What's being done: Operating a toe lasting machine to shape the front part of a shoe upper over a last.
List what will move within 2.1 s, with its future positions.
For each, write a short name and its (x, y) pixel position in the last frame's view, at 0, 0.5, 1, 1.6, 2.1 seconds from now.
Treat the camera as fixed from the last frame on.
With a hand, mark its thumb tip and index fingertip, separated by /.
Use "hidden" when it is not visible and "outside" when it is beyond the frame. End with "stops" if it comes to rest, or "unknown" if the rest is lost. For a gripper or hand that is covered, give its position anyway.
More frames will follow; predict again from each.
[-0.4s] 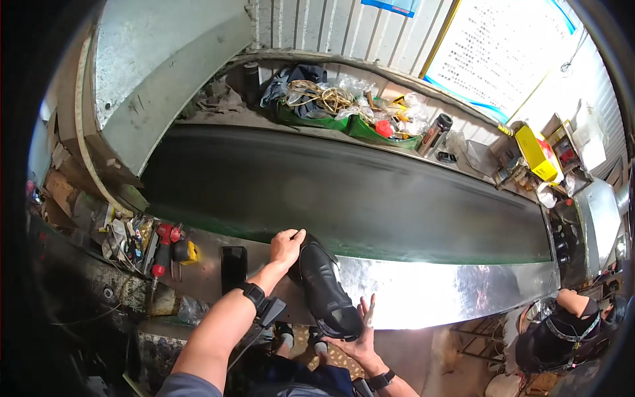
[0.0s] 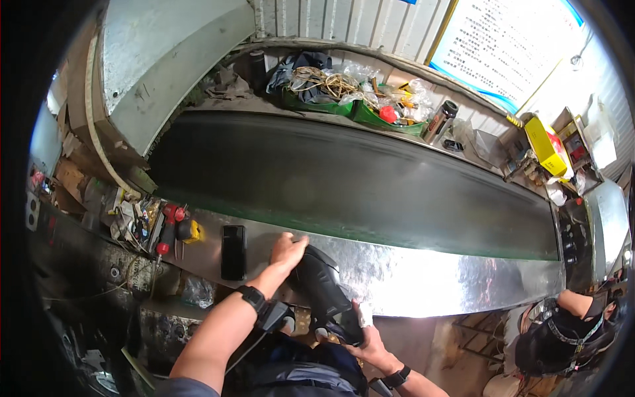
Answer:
black shoe upper on a last: (326, 293) (324, 291) (238, 347) outside (127, 387)
left hand: (306, 237)/(291, 237) (308, 246)/(295, 248) (183, 309)/(179, 297) unknown
right hand: (341, 342)/(357, 302) (340, 341)/(352, 308) (254, 331)/(249, 313) (133, 395)/(134, 395) (123, 379)/(123, 371)

